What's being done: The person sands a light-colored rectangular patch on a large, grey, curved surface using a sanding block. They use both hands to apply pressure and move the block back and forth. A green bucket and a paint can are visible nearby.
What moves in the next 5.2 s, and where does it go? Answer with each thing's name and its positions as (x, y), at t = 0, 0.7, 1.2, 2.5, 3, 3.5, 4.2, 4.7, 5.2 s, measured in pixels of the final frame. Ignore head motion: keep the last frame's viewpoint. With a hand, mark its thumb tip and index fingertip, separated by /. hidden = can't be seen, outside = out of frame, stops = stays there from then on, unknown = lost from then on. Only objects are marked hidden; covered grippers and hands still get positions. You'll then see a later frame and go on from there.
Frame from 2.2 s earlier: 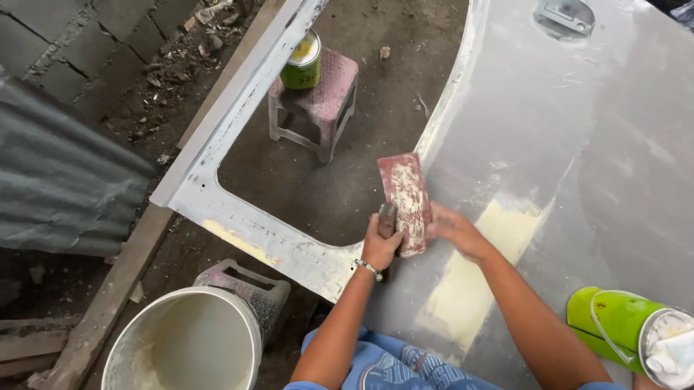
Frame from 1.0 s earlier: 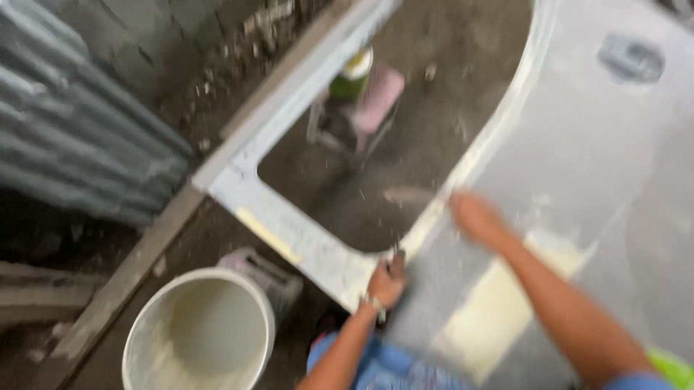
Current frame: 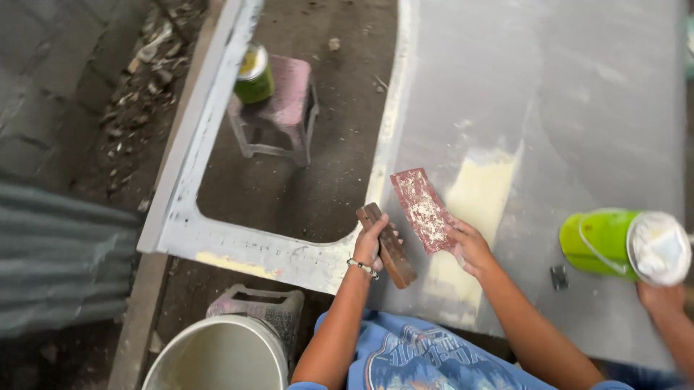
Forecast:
brown wooden sanding block: (387, 247) (431, 263) (469, 268) (448, 251) (470, 258) (507, 268) (529, 262) (521, 264) (511, 262)
worn red sandpaper sheet: (423, 210) (415, 213) (423, 228) (434, 248) (463, 264) (502, 270) (515, 268) (509, 271) (499, 270)
left hand: (386, 217)/(387, 219) (423, 221)/(421, 227) (411, 193)/(408, 193) (446, 192)/(452, 202) (452, 206)/(456, 201) (432, 197)/(426, 174) (451, 156)/(433, 138) (452, 148)/(431, 128) (419, 265)/(415, 241)
right hand: (448, 227)/(441, 217) (424, 270)/(434, 243) (477, 260)/(466, 251) (450, 244)/(447, 232) (466, 253)/(474, 238) (509, 255)/(508, 244) (531, 252)/(516, 242) (522, 250)/(522, 238) (512, 249)/(517, 237)

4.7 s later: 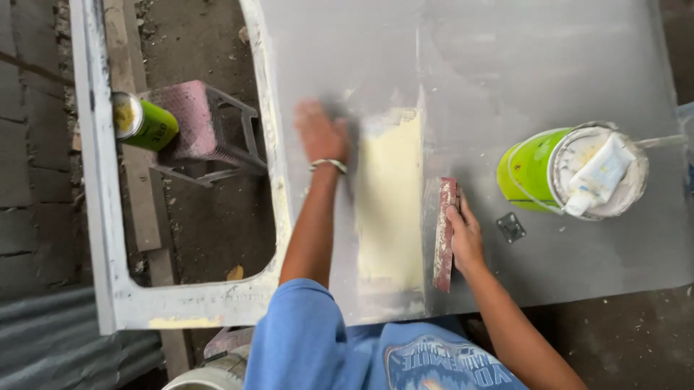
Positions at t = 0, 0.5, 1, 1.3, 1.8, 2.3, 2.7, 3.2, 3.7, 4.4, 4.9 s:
brown wooden sanding block: (455, 222) (444, 224) (446, 241) (458, 243) (400, 244) (392, 243) (391, 248) (388, 191) (375, 198) (395, 185) (408, 217)
worn red sandpaper sheet: (445, 234) (434, 237) (437, 255) (449, 257) (387, 232) (375, 231) (376, 237) (376, 178) (363, 185) (383, 173) (397, 205)
left hand: (341, 125)/(310, 113) (351, 260)/(341, 236) (438, 360)/(450, 342) (401, 288)/(399, 253) (352, 245)/(332, 215) (350, 242)/(333, 213) (350, 242)/(333, 213) (344, 239)/(334, 212) (342, 237)/(332, 210) (346, 239)/(337, 211) (355, 245)/(334, 209)
right hand: (449, 209)/(454, 191) (437, 212)/(446, 193) (439, 228)/(454, 206) (446, 232)/(462, 209) (385, 247)/(387, 222) (378, 248)/(373, 222) (377, 251)/(371, 226) (375, 205)/(373, 180) (365, 206)/(360, 179) (384, 197)/(383, 172) (397, 223)/(398, 197)

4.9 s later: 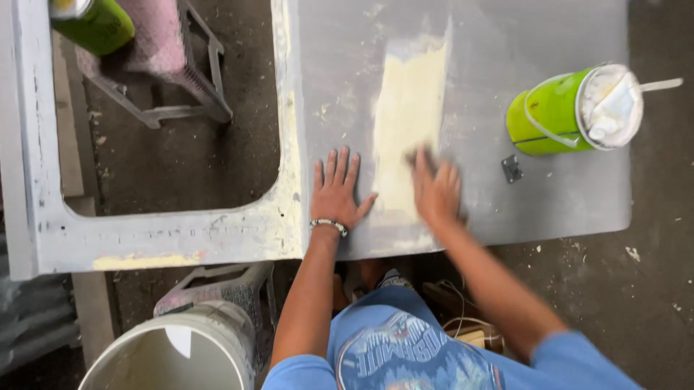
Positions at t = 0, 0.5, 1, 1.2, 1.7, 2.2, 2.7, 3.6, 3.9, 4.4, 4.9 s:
brown wooden sanding block: (428, 173) (427, 228) (433, 210) (436, 169) (433, 222) (431, 220) (426, 208) (420, 190) (404, 228) (401, 213) (405, 175)
worn red sandpaper sheet: (419, 159) (416, 216) (423, 197) (428, 155) (423, 208) (421, 207) (416, 195) (411, 176) (395, 215) (394, 199) (400, 159)
left hand: (374, 195)/(354, 154) (373, 194)/(352, 153) (404, 234)/(380, 188) (404, 239)/(381, 192) (405, 240)/(383, 193) (405, 239)/(391, 199) (385, 260)/(384, 228) (371, 236)/(356, 193) (369, 236)/(356, 192) (366, 236)/(355, 197) (362, 234)/(355, 197)
right hand: (415, 179)/(422, 151) (414, 225)/(420, 198) (419, 210)/(425, 183) (419, 183)/(428, 155) (420, 217)/(426, 189) (417, 223)/(422, 196) (410, 212)/(416, 184) (406, 196)/(411, 171) (392, 226)/(398, 199) (389, 211)/(395, 186) (390, 181)/(399, 158)

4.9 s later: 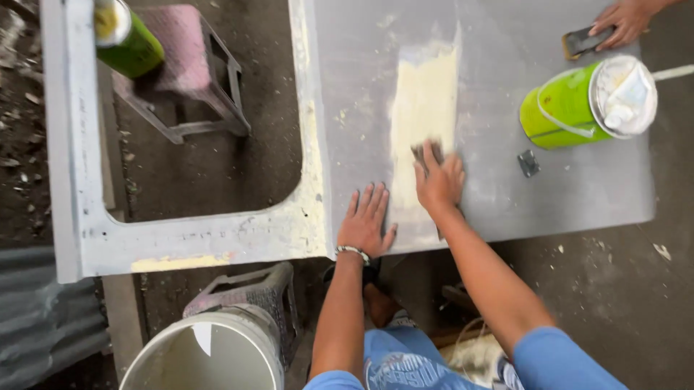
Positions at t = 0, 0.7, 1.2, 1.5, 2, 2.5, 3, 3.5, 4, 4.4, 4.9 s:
brown wooden sanding block: (432, 167) (416, 184) (417, 135) (414, 176) (417, 138) (422, 159) (420, 204) (426, 211) (434, 195) (440, 204) (452, 163)
worn red sandpaper sheet: (425, 152) (408, 171) (408, 123) (404, 164) (409, 124) (414, 145) (412, 190) (418, 197) (425, 180) (434, 191) (449, 149)
left hand: (394, 227)/(384, 191) (393, 223)/(383, 189) (393, 226)/(383, 192) (392, 226)/(383, 192) (392, 227)/(382, 193) (392, 226)/(383, 192) (397, 226)/(383, 188) (401, 229)/(390, 186) (403, 227)/(390, 189) stops
right hand: (417, 174)/(425, 151) (402, 183)/(406, 159) (402, 149)/(407, 123) (398, 177)/(401, 150) (403, 154)/(408, 129) (405, 166)/(411, 140) (407, 202)/(411, 176) (410, 213)/(415, 187) (418, 198)/(426, 171) (423, 203)/(431, 177) (434, 175)/(444, 151)

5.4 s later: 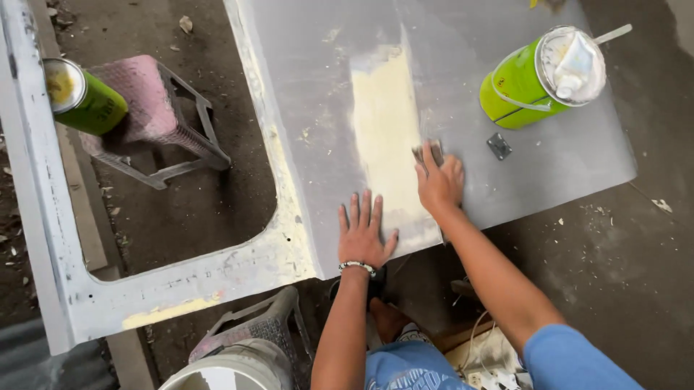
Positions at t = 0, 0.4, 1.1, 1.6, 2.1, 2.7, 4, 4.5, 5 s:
brown wooden sanding block: (432, 166) (434, 153) (426, 161) (417, 124) (414, 127) (395, 170) (380, 148) (384, 101) (368, 79)
worn red sandpaper sheet: (427, 153) (429, 139) (424, 150) (415, 114) (411, 116) (389, 160) (374, 137) (379, 91) (363, 69)
left hand: (396, 231)/(377, 195) (397, 232)/(378, 195) (394, 229)/(376, 193) (396, 232)/(377, 196) (396, 231)/(372, 195) (381, 230)/(372, 199) (375, 229)/(366, 199) (375, 226)/(365, 197) (363, 194)/(343, 164)
right hand: (418, 177)/(425, 152) (419, 158)/(427, 132) (417, 184)/(421, 160) (410, 149)/(415, 126) (400, 156)/(406, 131) (392, 182)/(393, 156) (378, 170)/(378, 143) (372, 130)/(375, 104) (360, 110)/(361, 84)

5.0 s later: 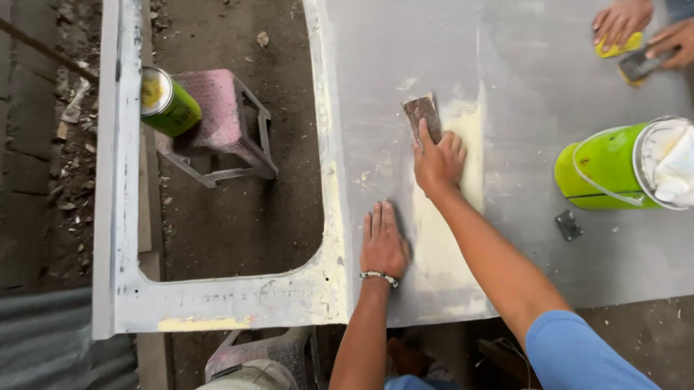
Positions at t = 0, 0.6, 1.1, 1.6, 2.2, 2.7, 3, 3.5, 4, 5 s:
brown wooden sanding block: (426, 124) (400, 173) (403, 135) (409, 94) (405, 109) (404, 119) (403, 123) (402, 110) (419, 81) (417, 125)
worn red sandpaper sheet: (423, 113) (394, 162) (399, 123) (405, 84) (401, 98) (399, 108) (399, 113) (397, 100) (416, 70) (414, 114)
left hand: (399, 239)/(384, 205) (398, 232)/(386, 199) (401, 232)/(390, 201) (396, 192)/(390, 165) (397, 188)/(390, 161) (397, 186)/(390, 158) (396, 186)/(389, 158) (397, 188)/(387, 159) (409, 191)/(403, 163) (407, 188)/(400, 157)
right hand: (411, 153)/(418, 127) (399, 189)/(399, 163) (400, 154)/(403, 126) (401, 120)/(404, 96) (405, 131)/(406, 103) (403, 135)/(404, 108) (400, 137)/(402, 110) (398, 130)/(399, 103) (409, 106)/(413, 83) (417, 137)/(421, 111)

